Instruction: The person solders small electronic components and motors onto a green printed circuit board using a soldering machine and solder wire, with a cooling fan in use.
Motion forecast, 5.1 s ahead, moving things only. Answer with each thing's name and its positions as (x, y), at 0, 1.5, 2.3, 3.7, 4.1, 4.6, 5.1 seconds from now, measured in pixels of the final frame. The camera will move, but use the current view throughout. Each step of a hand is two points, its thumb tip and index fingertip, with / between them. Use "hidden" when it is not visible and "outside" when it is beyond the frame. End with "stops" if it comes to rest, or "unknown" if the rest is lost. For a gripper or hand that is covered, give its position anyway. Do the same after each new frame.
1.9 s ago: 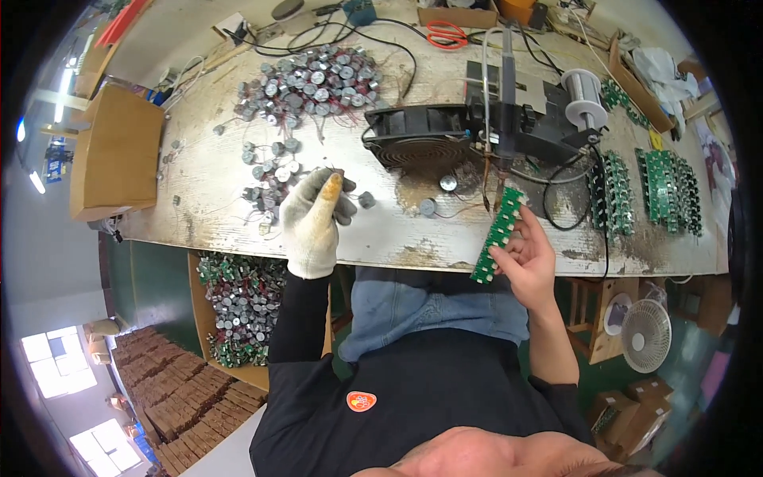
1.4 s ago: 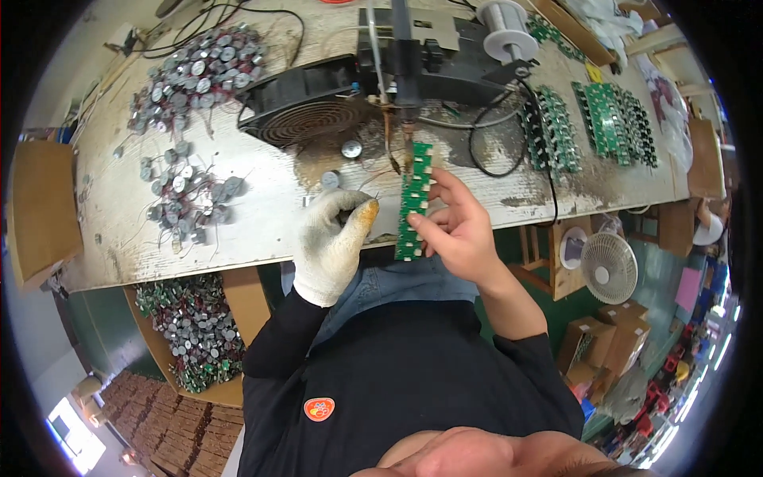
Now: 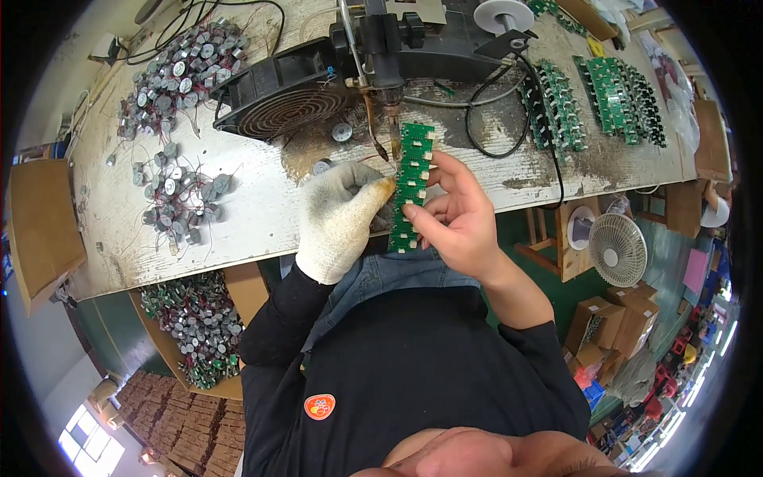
green circuit board strip: (412, 186) (415, 187) (434, 163) (422, 162) (423, 162) (412, 172) (415, 168)
left hand: (385, 182)/(387, 188) (387, 183)/(389, 189) (192, 206)/(182, 200) (146, 203)/(143, 192) (220, 187)/(220, 171) (361, 191)/(365, 185) (376, 182)/(378, 184)
right hand: (412, 212)/(427, 153) (415, 212)/(429, 153) (429, 189)/(448, 136) (420, 191)/(436, 133) (414, 203)/(438, 135) (411, 215)/(426, 146) (410, 215)/(425, 155)

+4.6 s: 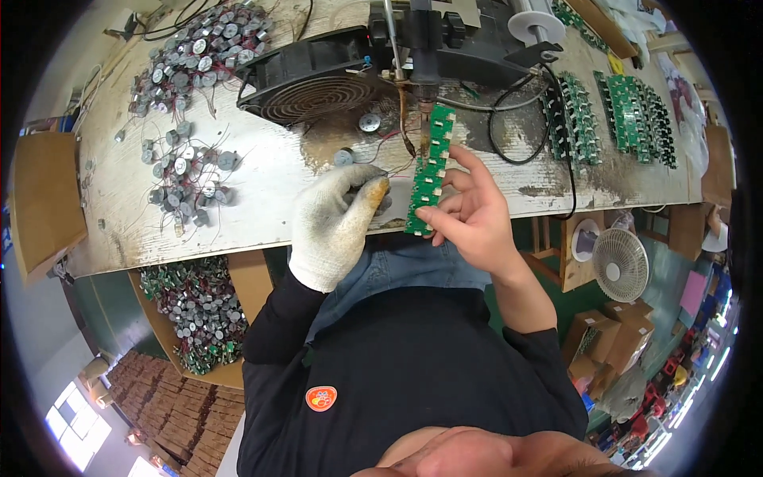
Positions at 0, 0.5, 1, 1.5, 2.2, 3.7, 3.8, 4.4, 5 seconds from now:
green circuit board strip: (430, 171) (434, 166) (438, 166) (436, 167) (434, 169) (450, 148) stops
small round wired motor: hidden hidden hidden hidden (354, 150) (335, 144) stops
left hand: (379, 186)/(382, 180) (395, 177)/(396, 180) (394, 169)/(392, 176) (395, 170)/(395, 176) (400, 179)/(399, 183) (198, 204)/(182, 199) (196, 201)/(180, 197) (206, 186)/(203, 185) (129, 193)/(136, 186)
right hand: (427, 213)/(446, 146) (426, 213)/(445, 154) (429, 211)/(449, 154) (427, 212)/(447, 154) (426, 217)/(446, 157) (441, 184)/(458, 136) stops

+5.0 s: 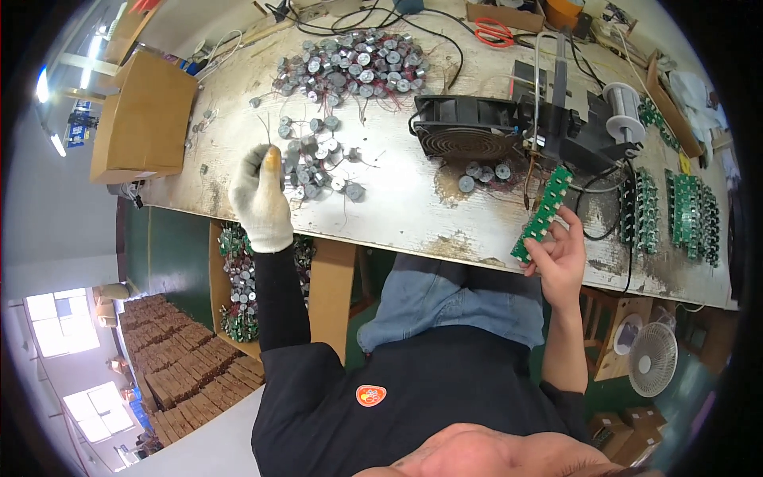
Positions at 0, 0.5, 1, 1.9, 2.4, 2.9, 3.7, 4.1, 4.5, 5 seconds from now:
left hand: (275, 149)/(279, 147) (301, 147)/(303, 140) (313, 141)/(322, 138) (238, 131)/(246, 122) (258, 124)/(268, 117) (295, 151)/(309, 145) (504, 231)/(498, 228) (507, 225)/(504, 229) (512, 219)/(508, 223) (507, 225)/(505, 229)
right hand: (531, 242)/(552, 207) (530, 241)/(552, 206) (530, 244)/(551, 209) (528, 243)/(550, 206) (528, 244)/(551, 207) (528, 244)/(552, 208) (526, 257)/(548, 211) (528, 253)/(551, 206) (531, 248)/(554, 202) unknown

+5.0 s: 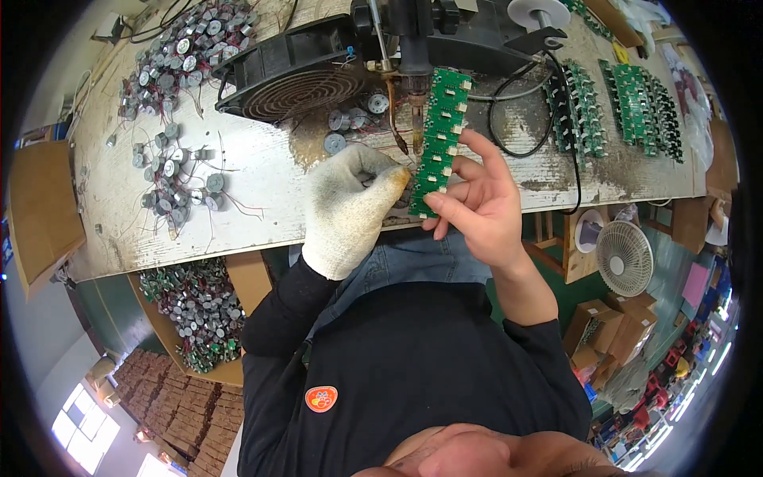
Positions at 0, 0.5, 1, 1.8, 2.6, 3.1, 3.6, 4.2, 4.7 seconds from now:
green circuit board strip: (439, 142) (438, 146) (440, 144) (455, 139) (449, 136) (454, 137) (449, 138) (448, 136) (449, 125)
small round wired motor: (215, 182) (215, 182) (215, 182) (215, 182) (216, 184) (269, 188) (312, 180) hidden hidden
left hand: (396, 173)/(396, 177) (400, 176)/(396, 179) (403, 174)/(398, 179) (203, 231)/(183, 212) (273, 205)/(267, 196) (319, 196)/(322, 184) (365, 187)/(372, 178) (390, 185)/(387, 181) (395, 180)/(389, 180)

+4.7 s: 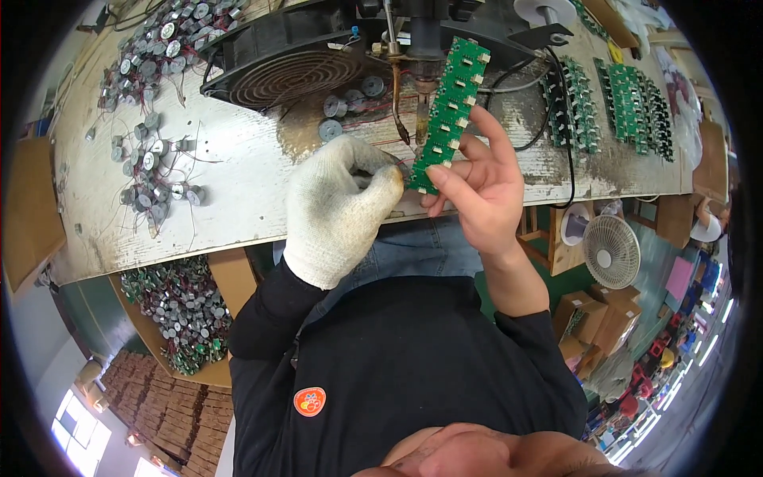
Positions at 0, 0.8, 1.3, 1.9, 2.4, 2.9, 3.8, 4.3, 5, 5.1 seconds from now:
small round wired motor: (184, 144) (184, 144) (184, 144) (184, 144) (184, 144) (184, 144) (184, 144) (210, 147) (252, 153) (261, 154)
left hand: (391, 172)/(384, 171) (389, 172)/(384, 173) (396, 170)/(390, 171) (405, 169)/(396, 172) (401, 173)/(393, 175) (403, 169)/(395, 171) (346, 202)/(337, 162) (179, 158)/(183, 136) (243, 166)/(254, 156) (286, 174)/(294, 166)
right hand: (438, 173)/(463, 106) (437, 174)/(463, 106) (434, 177)/(459, 110) (436, 175)/(460, 105) (432, 177)/(455, 112) (436, 174)/(460, 108) (447, 162)/(472, 108) (441, 158)/(462, 103) (441, 161)/(463, 105) (441, 165)/(464, 104)

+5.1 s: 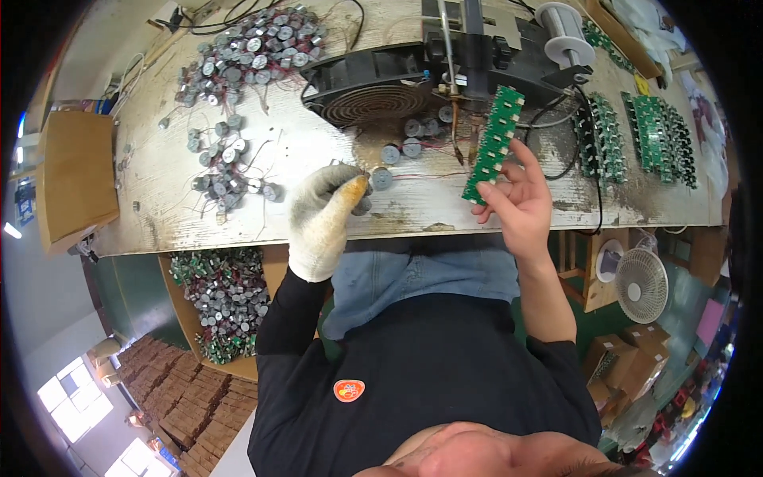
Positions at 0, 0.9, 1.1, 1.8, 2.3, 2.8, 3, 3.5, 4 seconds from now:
green circuit board strip: (495, 144) (496, 136) (497, 133) (500, 131) (497, 134) (499, 132) (496, 134) (500, 150) (546, 240)
left hand: (357, 182)/(364, 178) (449, 193)/(449, 195) (449, 190)/(450, 194) (453, 186)/(451, 191) (451, 185)/(450, 191) (451, 179)/(451, 185) (449, 179)/(449, 185) (429, 209)/(426, 198) (516, 249)/(535, 221)
right hand: (485, 188)/(504, 138) (486, 190)/(500, 142) (487, 186)/(502, 139) (488, 183)/(503, 137) (486, 188)/(502, 141) (487, 187)/(504, 138) (485, 187)/(500, 140) (488, 201)/(503, 148) (529, 298)/(552, 236)

